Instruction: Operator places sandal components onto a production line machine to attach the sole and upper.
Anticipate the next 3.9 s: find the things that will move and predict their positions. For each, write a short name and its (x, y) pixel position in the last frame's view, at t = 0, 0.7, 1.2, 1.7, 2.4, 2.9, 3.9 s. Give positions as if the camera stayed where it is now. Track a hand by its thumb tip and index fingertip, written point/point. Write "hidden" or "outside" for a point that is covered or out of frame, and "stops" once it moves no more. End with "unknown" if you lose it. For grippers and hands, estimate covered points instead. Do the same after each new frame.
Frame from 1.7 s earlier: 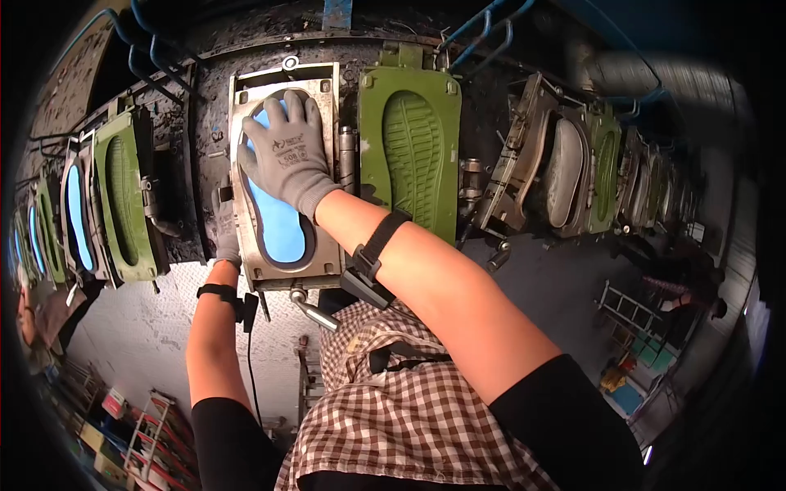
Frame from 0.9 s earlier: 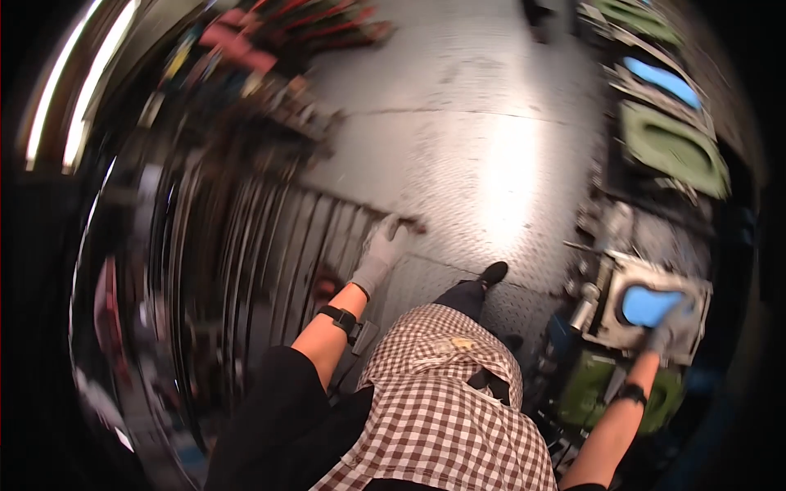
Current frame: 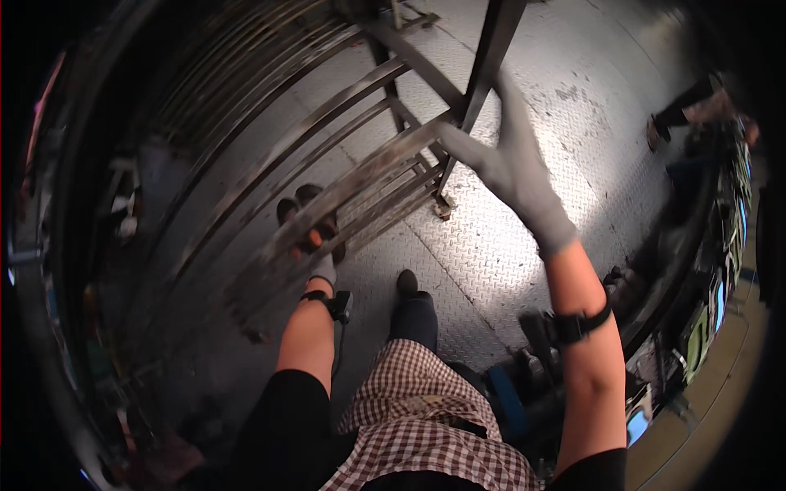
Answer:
pair of brown sandal uppers: (309, 223) (338, 246) (305, 84) outside outside outside outside
empty wheeled metal rack: (289, 178) (243, 80) (226, 105) (225, 166) (225, 166) hidden hidden
left hand: (327, 247)/(319, 246) (330, 262)/(323, 248) (296, 120)/(300, 121) (377, 39)/(367, 40) outside outside outside
right hand: (439, 134)/(491, 63) (381, 11)/(378, 0) outside outside outside outside outside

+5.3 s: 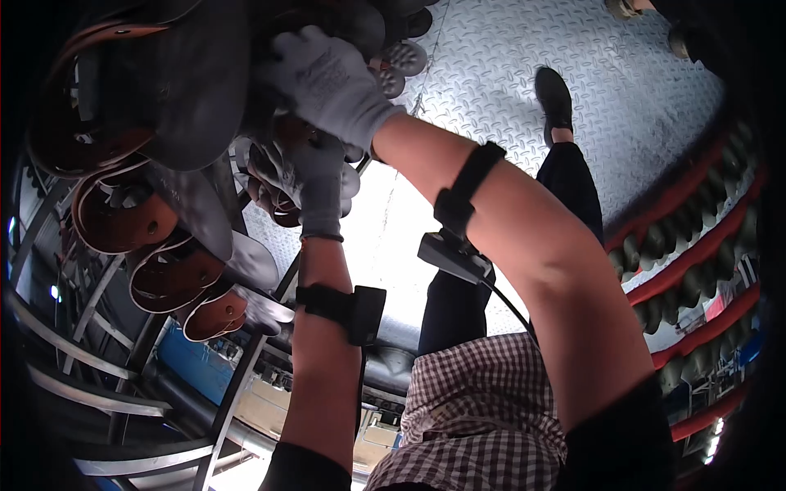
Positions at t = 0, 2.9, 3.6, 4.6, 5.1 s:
brown sandal upper with blue insole: (227, 313) (227, 313) (227, 313) (58, 303) (134, 370)
left hand: (320, 121)/(297, 102) (407, 479)/(375, 485) unknown
right hand: (290, 92)/(265, 72) (664, 240)/(683, 186) unknown

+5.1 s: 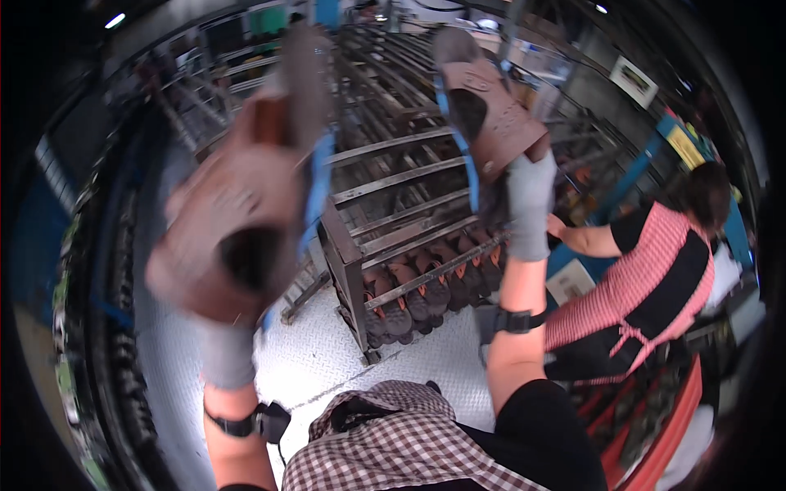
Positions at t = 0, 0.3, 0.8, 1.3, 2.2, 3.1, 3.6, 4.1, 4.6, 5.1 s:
brown sandal upper with blue insole: (243, 209) (198, 285) (144, 321) (122, 338) (101, 209) (100, 171) (110, 155) (114, 136) (121, 130) (125, 123)
bunch of brown sandal uppers: (488, 123) (350, 193) (186, 228) (156, 204) (154, 150) (144, 126) (156, 112) (154, 106) (160, 97) (157, 95)
left hand: (267, 249)/(240, 209) (221, 283)/(217, 258) (129, 328)/(128, 324) (112, 337)/(115, 340) (95, 203)/(99, 198) (111, 151)/(115, 148) (108, 149)/(110, 145) (112, 130)/(113, 130) (118, 126)/(119, 125) (122, 119)/(122, 119)
right hand: (509, 139)/(516, 123) (349, 203)/(360, 173) (187, 224)/(186, 209) (161, 191)/(157, 196) (152, 147)/(154, 139) (142, 122)/(145, 118) (154, 108)/(157, 106) (153, 101)/(154, 100) (156, 94)/(159, 94) (155, 91)/(156, 91)

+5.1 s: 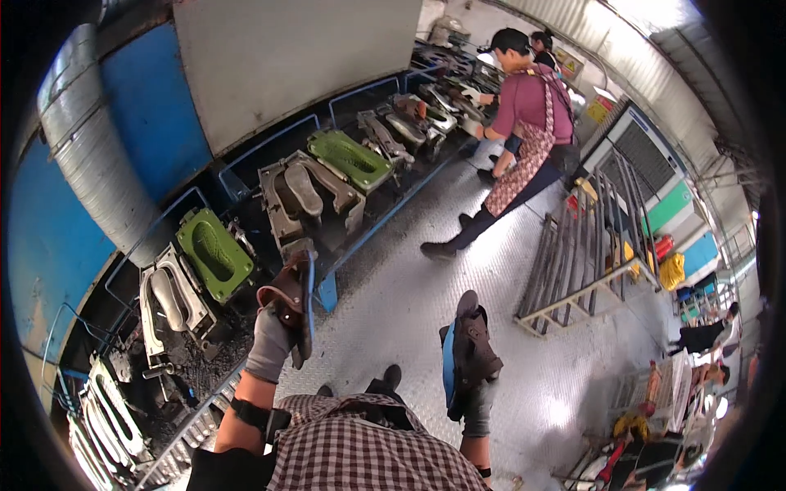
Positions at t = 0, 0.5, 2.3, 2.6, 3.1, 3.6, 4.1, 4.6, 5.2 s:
brown sandal upper with blue insole: (292, 303) (321, 272) (371, 167) (367, 163) (361, 154) (377, 142) (420, 112) (451, 96) (461, 89)
bunch of brown sandal uppers: (469, 354) (479, 278) (478, 222) (476, 210) (457, 191) (459, 177) (468, 138) (473, 126) (474, 104)
left hand: (276, 303)/(283, 294) (293, 283)/(297, 276) (334, 192)/(342, 190) (339, 188)/(343, 185) (335, 181)/(339, 177) (351, 167)/(354, 164) (394, 131)/(394, 131) (428, 115)/(431, 114) (459, 103)/(454, 108)
right hand: (475, 369)/(478, 357) (488, 289)/(490, 275) (489, 231)/(489, 224) (485, 214)/(487, 207) (467, 193)/(469, 184) (468, 177)/(471, 168) (478, 141)/(481, 133) (485, 130)/(485, 122) (481, 109)/(486, 105)

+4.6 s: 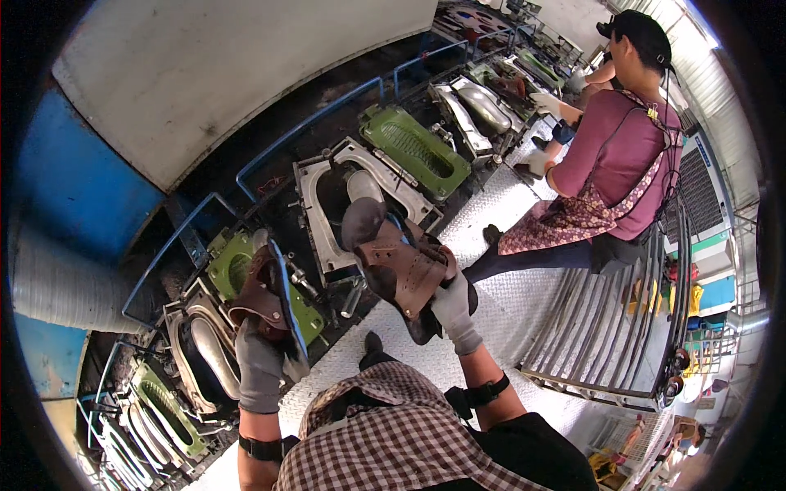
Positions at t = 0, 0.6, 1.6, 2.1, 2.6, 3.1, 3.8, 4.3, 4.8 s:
brown sandal upper with blue insole: (267, 297) (345, 192) (307, 242) (234, 296) (182, 332) (221, 377) (214, 348) stops
bunch of brown sandal uppers: (399, 264) (436, 152) (425, 158) stops
left hand: (247, 314)/(258, 304) (373, 190)/(367, 195) (310, 261)/(304, 244) (222, 353)/(213, 348) (214, 368)/(221, 358) (211, 373)/(223, 366) (205, 329)/(200, 325) (255, 315)/(235, 302) (366, 219)/(364, 220)
right hand: (425, 282)/(435, 248) (449, 169)/(464, 154) (382, 239)/(377, 209) (276, 299)/(275, 283) (217, 348)/(204, 339) (234, 372)/(223, 354) (232, 337)/(222, 320) (405, 217)/(432, 206) (400, 184)/(394, 171)

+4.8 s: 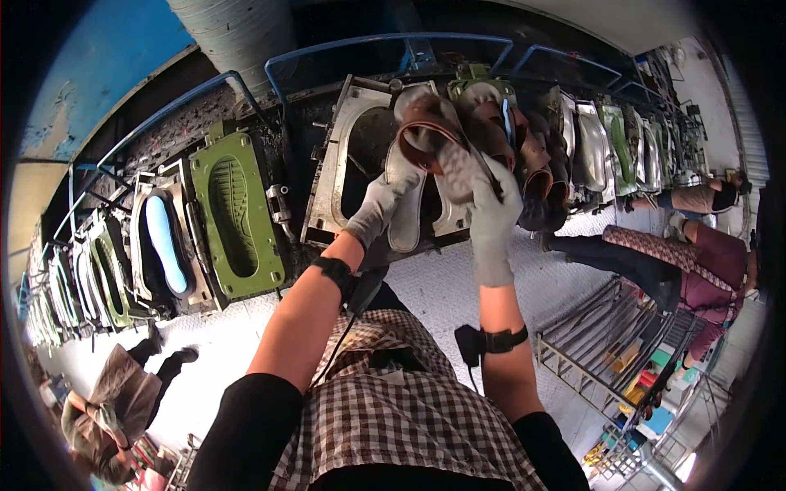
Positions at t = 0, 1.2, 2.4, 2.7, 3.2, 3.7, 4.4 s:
bunch of brown sandal uppers: (522, 153) (522, 153) (527, 149) (592, 158) (653, 161) (679, 164) (675, 157)
brown sandal upper with blue insole: (436, 141) (388, 209) (399, 161) (399, 161) hidden hidden hidden
brown sandal upper with blue insole: (491, 129) (491, 129) (499, 122) (570, 131) (635, 145) (628, 149) (662, 142)
left hand: (408, 179)/(405, 175) (379, 190)/(373, 185) (517, 162)/(504, 111) (573, 174)/(576, 136) (631, 177)/(632, 153) (623, 172)/(621, 146) (659, 173)/(663, 154)
right hand: (475, 174)/(478, 154) (400, 208)/(407, 182) (533, 170)/(543, 148) (582, 182)/(598, 165) (645, 183)/(655, 170) (672, 178)/(677, 167) (669, 168)/(678, 159)

